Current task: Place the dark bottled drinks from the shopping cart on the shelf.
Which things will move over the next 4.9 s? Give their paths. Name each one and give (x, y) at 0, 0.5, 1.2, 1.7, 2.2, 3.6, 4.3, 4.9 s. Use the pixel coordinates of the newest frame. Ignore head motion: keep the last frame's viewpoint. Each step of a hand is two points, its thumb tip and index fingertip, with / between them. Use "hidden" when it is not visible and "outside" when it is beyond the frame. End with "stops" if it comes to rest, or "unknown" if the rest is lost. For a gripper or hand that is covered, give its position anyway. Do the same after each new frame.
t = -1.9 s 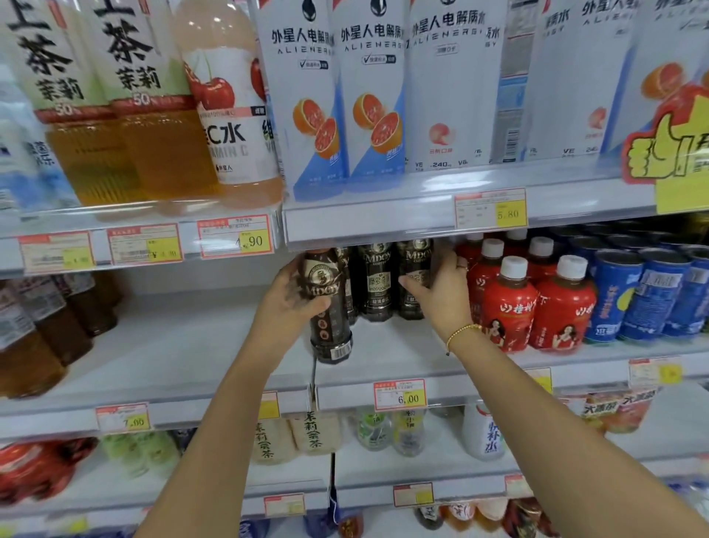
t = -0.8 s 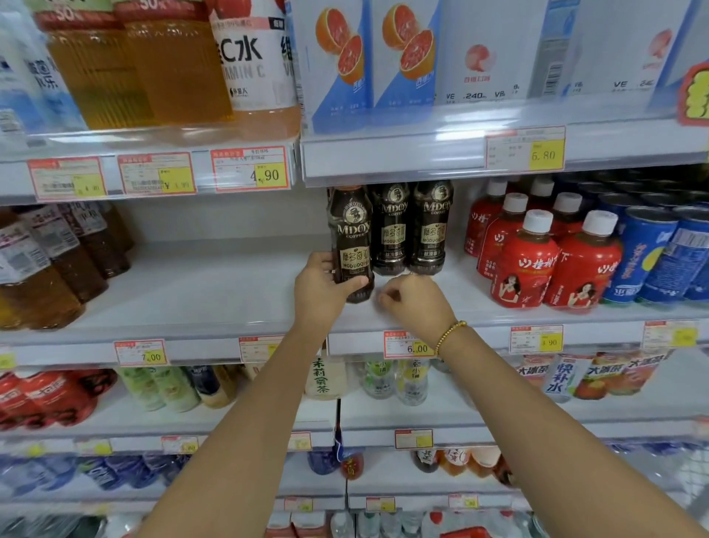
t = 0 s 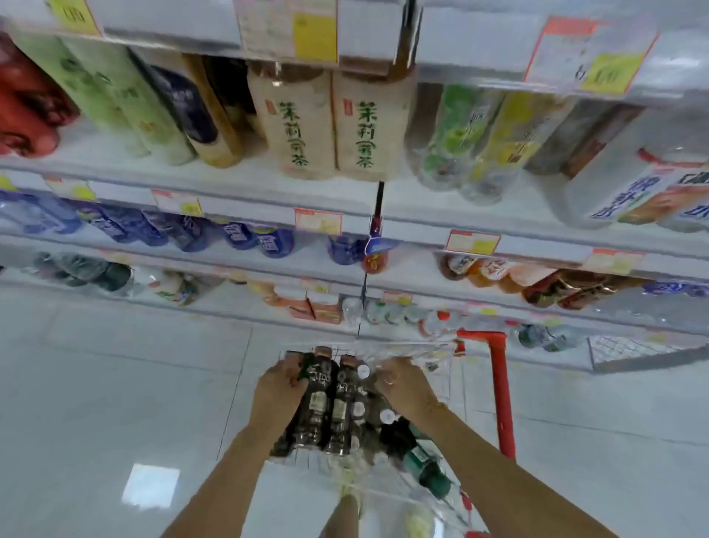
dark MDOY coffee bottle: (317, 399) (317, 380) (351, 355) hidden outside outside stops
dark MDOY coffee bottle: (343, 406) (341, 399) (421, 369) hidden outside outside stops
dark MDOY coffee bottle: (288, 402) (288, 402) (288, 402) (288, 402) (288, 402) (288, 402) (286, 389) (313, 388)
left hand: (303, 380)/(302, 375) (326, 410)/(300, 396) (359, 393)/(336, 369) unknown
right hand: (379, 378)/(381, 370) (325, 413)/(347, 412) (418, 394)/(430, 371) unknown

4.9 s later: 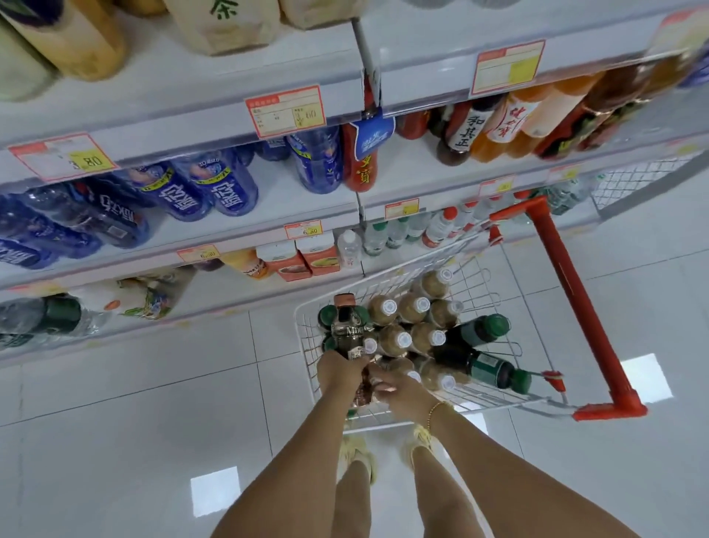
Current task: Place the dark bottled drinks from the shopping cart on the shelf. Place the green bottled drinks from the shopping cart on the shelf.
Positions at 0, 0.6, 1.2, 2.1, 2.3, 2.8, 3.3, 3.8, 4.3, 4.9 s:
dark MDOY coffee bottle: (351, 338) (375, 131) hidden hidden hidden hidden hidden hidden hidden hidden
green Starbucks coffee bottle: (474, 334) (474, 334) (474, 334) (474, 334) (474, 334) (474, 334) (474, 334) (487, 328) (496, 305) hidden
green Starbucks coffee bottle: (487, 369) (487, 369) (487, 369) (487, 369) (487, 369) (487, 369) (484, 364) (498, 365) (589, 329) hidden
left hand: (369, 356)/(353, 356) (413, 251)/(382, 166) unknown
right hand: (385, 398)/(370, 381) (432, 299)/(419, 198) unknown

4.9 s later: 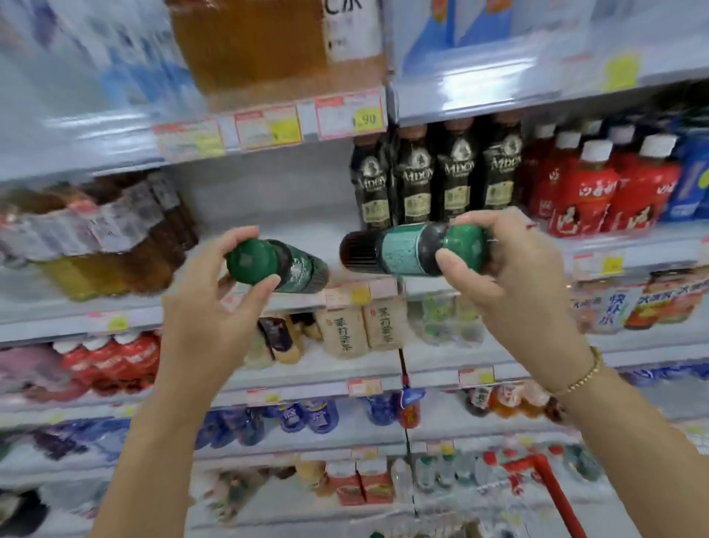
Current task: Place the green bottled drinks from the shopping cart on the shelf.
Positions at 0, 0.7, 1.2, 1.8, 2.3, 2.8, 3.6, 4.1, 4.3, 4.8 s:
green Starbucks coffee bottle: (277, 266) (211, 224) (229, 227) (248, 221) (292, 196) (309, 179) (313, 187) stops
green Starbucks coffee bottle: (412, 249) (194, 205) (238, 212) (263, 211) (313, 191) (331, 177) (336, 185) stops
left hand: (278, 279)/(264, 233) (212, 194)/(212, 172) (250, 229)/(238, 202) (251, 244)/(249, 225) (299, 209)/(287, 200) (313, 202)/(306, 196) (266, 241)/(259, 275) outside/(371, 520) outside outside
right hand: (439, 252)/(446, 225) (247, 190)/(266, 175) (264, 249)/(273, 217) (279, 249)/(295, 216) (318, 209)/(334, 201) (337, 198)/(344, 194) (299, 249)/(311, 268) (443, 533)/(450, 524) outside outside

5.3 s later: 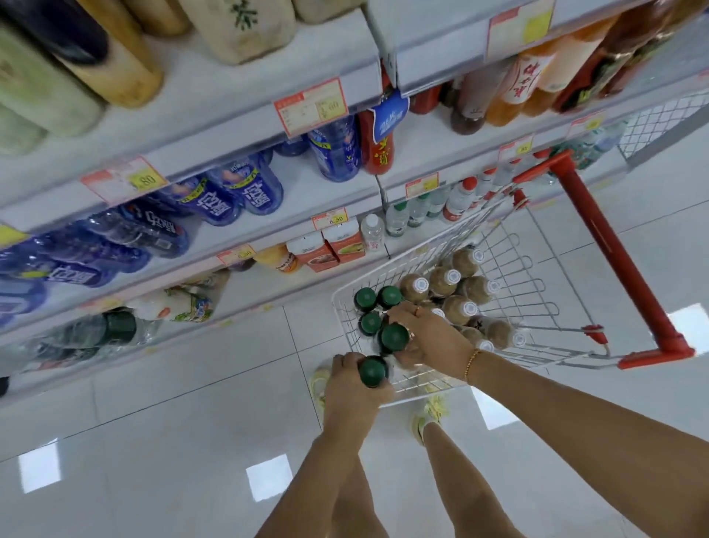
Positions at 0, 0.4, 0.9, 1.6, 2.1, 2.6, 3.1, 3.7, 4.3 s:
green Starbucks coffee bottle: (373, 371) (45, 236) hidden hidden hidden hidden hidden hidden hidden
green Starbucks coffee bottle: (392, 338) (443, 108) hidden hidden hidden hidden hidden hidden hidden
left hand: (386, 381)/(369, 363) (124, 282)/(97, 178) unknown
right hand: (397, 354)/(389, 321) (458, 133)/(513, 21) unknown

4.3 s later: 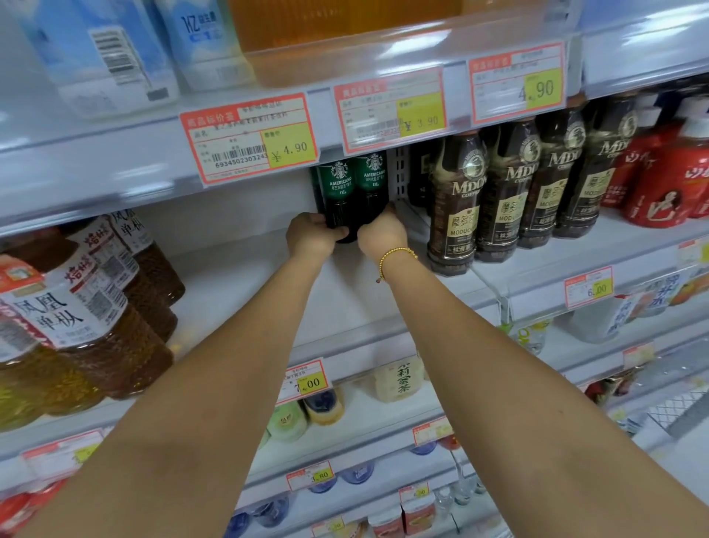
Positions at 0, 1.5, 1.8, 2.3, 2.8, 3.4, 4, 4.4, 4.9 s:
green Starbucks coffee bottle: (338, 197) hidden hidden (353, 202) (353, 202) hidden hidden hidden hidden
green Starbucks coffee bottle: (371, 189) hidden hidden (394, 193) (394, 193) hidden hidden hidden hidden
green Starbucks coffee bottle: hidden outside outside (510, 467) (314, 270) (331, 258) (328, 258) (338, 245) (349, 215)
green Starbucks coffee bottle: hidden outside outside outside (449, 252) (386, 249) (380, 249) (384, 232) (387, 204)
left hand: (347, 230)/(329, 223) outside outside (479, 481)/(517, 422) (308, 269)/(308, 209) (334, 244)/(327, 203) (337, 288)/(323, 256) (355, 286)/(328, 257) (366, 247)/(344, 236)
right hand: (367, 229)/(386, 210) outside outside outside (434, 238)/(436, 178) (360, 225)/(365, 192) (384, 299)/(383, 251) (381, 275)/(403, 241) (388, 242)/(407, 226)

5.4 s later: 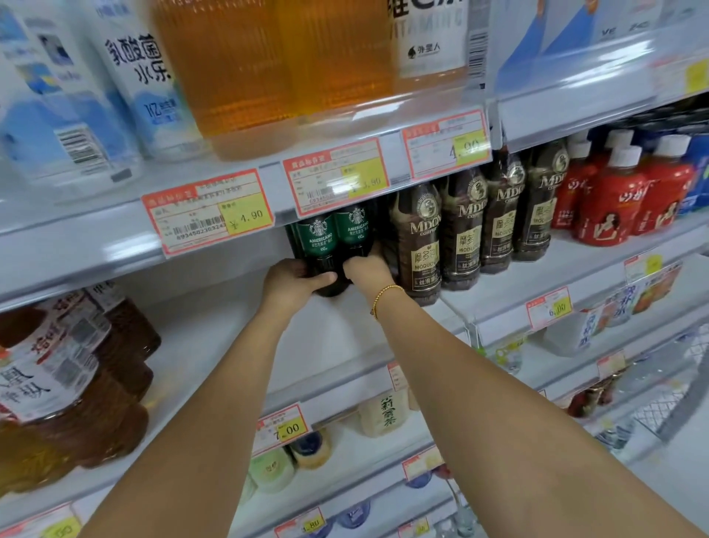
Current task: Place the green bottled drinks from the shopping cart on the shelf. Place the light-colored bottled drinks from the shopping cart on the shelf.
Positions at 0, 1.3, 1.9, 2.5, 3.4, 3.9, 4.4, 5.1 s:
green Starbucks coffee bottle: (320, 251) (304, 242) stops
green Starbucks coffee bottle: (354, 235) (352, 269) hidden hidden hidden hidden hidden hidden
green Starbucks coffee bottle: outside outside outside outside (394, 296) (350, 271) (361, 263) (355, 253)
beige latte bottle with white cap: hidden outside outside outside outside (579, 339) (517, 313) (512, 311)
left hand: (338, 279)/(326, 270) (388, 536)/outside outside outside (411, 259)/(374, 247) (378, 250)/(343, 242) (385, 301)/(343, 282) (379, 297)/(340, 279)
right hand: (348, 265)/(362, 246) (445, 505)/(450, 504) outside outside (685, 304)/outside (557, 241)/(569, 245) (499, 229)/(517, 231) (494, 236)/(512, 235)

